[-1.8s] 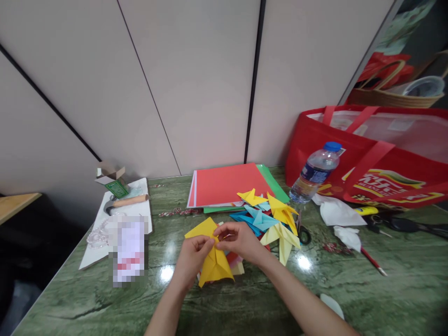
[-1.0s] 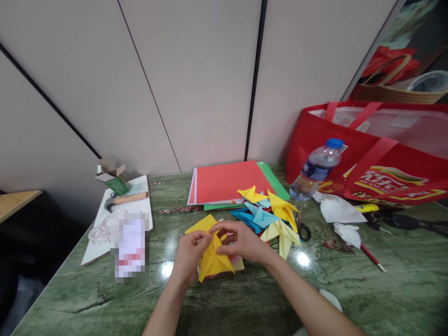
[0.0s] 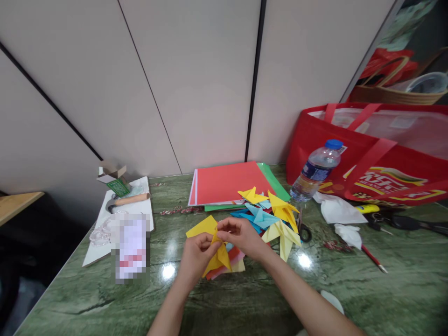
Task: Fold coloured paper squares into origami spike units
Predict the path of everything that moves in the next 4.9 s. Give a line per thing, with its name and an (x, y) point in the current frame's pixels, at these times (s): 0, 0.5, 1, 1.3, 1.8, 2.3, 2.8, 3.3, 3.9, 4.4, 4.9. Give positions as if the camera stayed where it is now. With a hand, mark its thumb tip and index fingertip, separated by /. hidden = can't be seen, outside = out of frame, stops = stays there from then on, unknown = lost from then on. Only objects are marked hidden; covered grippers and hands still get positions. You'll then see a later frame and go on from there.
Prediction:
yellow folded origami paper: (218, 255) (220, 259) (221, 264) (221, 263) (220, 262) (218, 259) (217, 256) (216, 254) (216, 252) (209, 246) (199, 241)
left hand: (224, 242)/(221, 247) (227, 246)/(221, 251) (228, 248)/(222, 252) (227, 246)/(220, 251) (226, 243)/(218, 248) (221, 238)/(211, 244) (218, 236)/(210, 241) (218, 237)/(210, 243) (217, 236)/(210, 242) (204, 229)/(199, 234) (191, 224)/(189, 229)
right hand: (217, 235)/(217, 232) (217, 234)/(221, 237) (217, 232)/(222, 238) (218, 229)/(222, 238) (217, 236)/(221, 240) (219, 236)/(221, 241) (222, 240)/(224, 245) (219, 241)/(223, 247) (220, 240)/(222, 246) (223, 238)/(226, 244) (224, 235)/(226, 241)

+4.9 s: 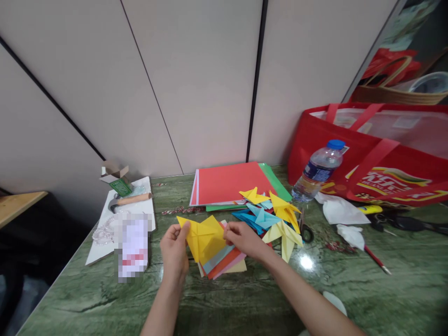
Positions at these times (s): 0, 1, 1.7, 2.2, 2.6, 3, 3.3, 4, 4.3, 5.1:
yellow folded origami paper: (201, 241) (215, 245) (213, 247) (215, 241) (216, 241) (214, 239) (217, 241) (220, 250) (222, 245) (224, 254)
left hand: (193, 223)/(190, 229) (215, 233)/(212, 237) (213, 230)/(208, 234) (214, 232)/(209, 232) (214, 232)/(213, 232) (214, 233)/(214, 232) (215, 234)/(215, 234) (221, 238)/(220, 240) (225, 242)/(227, 250) (229, 243)/(221, 261)
right hand: (226, 234)/(228, 240) (219, 236)/(219, 229) (219, 232)/(221, 236) (219, 233)/(220, 237) (219, 233)/(219, 237) (218, 235)/(218, 240) (219, 235)/(222, 233) (219, 235)/(218, 229) (219, 236)/(220, 234) (217, 239)/(224, 244)

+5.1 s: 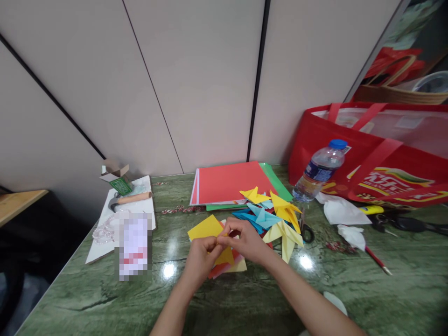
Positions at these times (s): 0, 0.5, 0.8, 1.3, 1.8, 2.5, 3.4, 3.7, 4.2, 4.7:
yellow folded origami paper: (224, 254) (220, 253) (218, 245) (215, 243) (215, 235) (217, 228) (218, 227) (217, 229) (217, 231) (220, 227)
left hand: (230, 242)/(221, 260) (222, 235)/(219, 242) (222, 237)/(218, 236) (219, 237)/(215, 235) (223, 239)/(219, 233) (224, 238)/(222, 236) (222, 236)/(226, 236) (214, 229)/(224, 230) (218, 233)/(219, 231) (221, 236)/(219, 224)
right hand: (218, 238)/(224, 243) (220, 240)/(221, 229) (223, 232)/(219, 231) (223, 242)/(220, 237) (221, 242)/(226, 233) (223, 236)/(228, 234) (223, 232)/(223, 228) (224, 231)/(223, 227) (221, 237)/(221, 233) (226, 227)/(227, 225)

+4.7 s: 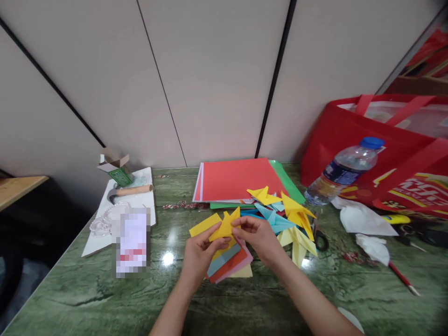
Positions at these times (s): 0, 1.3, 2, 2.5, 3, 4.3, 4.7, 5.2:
yellow folded origami paper: (225, 229) (226, 227) (221, 227) (226, 229) (223, 229) (228, 247) (228, 245) (230, 252)
left hand: (227, 240)/(224, 225) (224, 236)/(219, 231) (223, 236)/(213, 228) (228, 239)/(218, 230) (227, 239)/(216, 221) (230, 239)/(227, 228) (230, 241)/(222, 224) (232, 247)/(229, 232)

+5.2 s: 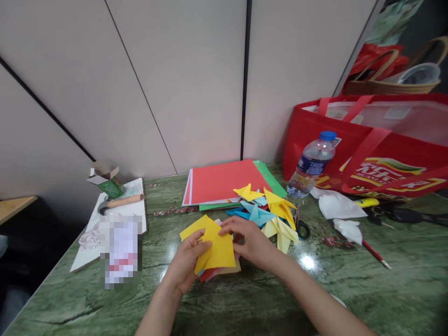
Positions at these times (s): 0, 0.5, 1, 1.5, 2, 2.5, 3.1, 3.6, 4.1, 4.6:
yellow folded origami paper: (216, 248) (213, 247) (212, 247) (207, 247) (212, 248) (215, 253) (217, 255) (215, 255) (217, 249) (212, 239)
left hand: (216, 242)/(215, 229) (225, 247)/(227, 246) (217, 238)/(226, 242) (208, 230)/(218, 247) (214, 238)/(212, 232) (212, 240)/(210, 233) (214, 241)/(210, 231) (215, 243)/(216, 240) (215, 243)/(219, 240) (209, 240)/(217, 237)
right hand: (234, 243)/(219, 238) (224, 238)/(219, 226) (223, 237)/(217, 227) (218, 246)/(209, 226) (219, 244)/(211, 223) (219, 245)/(209, 232) (219, 243)/(210, 237) (219, 240)/(215, 240) (224, 233)/(221, 238) (223, 226)/(223, 217)

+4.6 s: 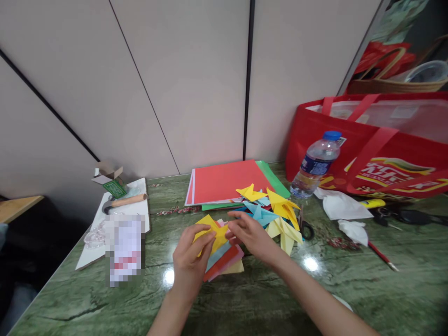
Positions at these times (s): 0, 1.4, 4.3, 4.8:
yellow folded origami paper: (216, 238) (220, 232) (205, 231) (206, 231)
left hand: (213, 239)/(221, 236) (226, 244)/(225, 243) (207, 233)/(207, 238) (208, 233)/(208, 239)
right hand: (227, 226)/(226, 217) (225, 241)/(225, 223) unknown

